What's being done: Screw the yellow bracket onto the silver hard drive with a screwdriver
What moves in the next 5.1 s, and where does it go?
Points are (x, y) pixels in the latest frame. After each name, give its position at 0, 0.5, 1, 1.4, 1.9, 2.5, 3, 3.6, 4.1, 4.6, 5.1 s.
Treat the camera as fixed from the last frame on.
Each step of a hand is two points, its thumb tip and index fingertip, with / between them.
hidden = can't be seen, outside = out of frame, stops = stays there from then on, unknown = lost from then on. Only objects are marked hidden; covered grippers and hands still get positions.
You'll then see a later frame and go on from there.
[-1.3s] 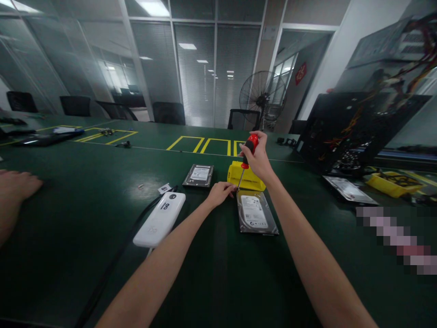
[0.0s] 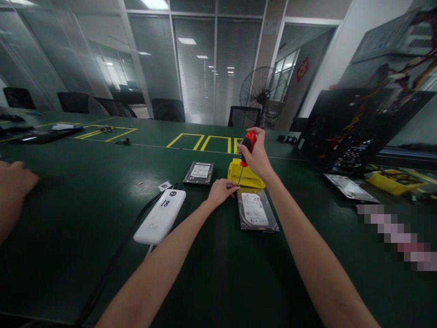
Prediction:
right hand: (238, 145)/(246, 133) (237, 146)/(244, 132) (237, 146)/(244, 132) (236, 146)/(243, 132) (237, 147)/(244, 133) (237, 146)/(244, 133) (238, 144)/(246, 129) (239, 142)/(246, 133) (244, 136)/(243, 133) (247, 134)/(243, 133) (239, 138)/(246, 138)

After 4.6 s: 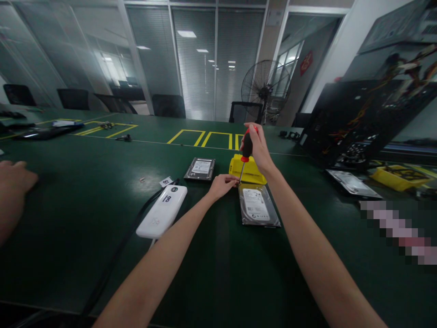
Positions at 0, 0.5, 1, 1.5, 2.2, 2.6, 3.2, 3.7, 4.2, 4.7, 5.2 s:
right hand: (249, 128)/(246, 128) (241, 132)/(248, 132) (248, 128)/(244, 130) (249, 128)/(249, 131) (258, 126)/(249, 129) (245, 131)/(252, 132) (248, 130)/(250, 132) (256, 127)/(248, 128) (251, 128)/(250, 130) (242, 132)/(248, 132) (245, 132)/(249, 139)

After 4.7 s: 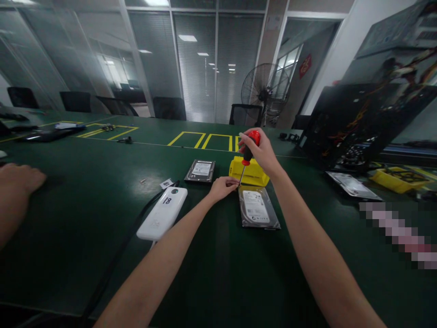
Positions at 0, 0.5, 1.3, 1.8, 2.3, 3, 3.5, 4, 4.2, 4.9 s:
red and black screwdriver: (247, 158) (248, 157) (289, 170) (291, 208) stops
right hand: (240, 136)/(245, 136) (243, 136)/(247, 142) (273, 150)/(278, 145) (271, 187)/(274, 188) (263, 176)/(269, 180) (271, 179)/(272, 182) (268, 179)/(269, 180) (263, 179)/(262, 177) (261, 181)/(260, 179) (260, 180)/(259, 179)

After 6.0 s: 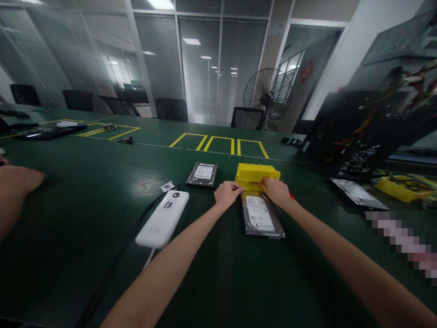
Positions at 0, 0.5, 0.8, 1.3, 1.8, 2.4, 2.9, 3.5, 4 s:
right hand: (263, 184)/(263, 185) (273, 192)/(270, 193) (271, 192)/(268, 192) (270, 193)/(268, 192) (272, 194)/(269, 194) (272, 195)/(269, 194) (273, 195)/(268, 194) stops

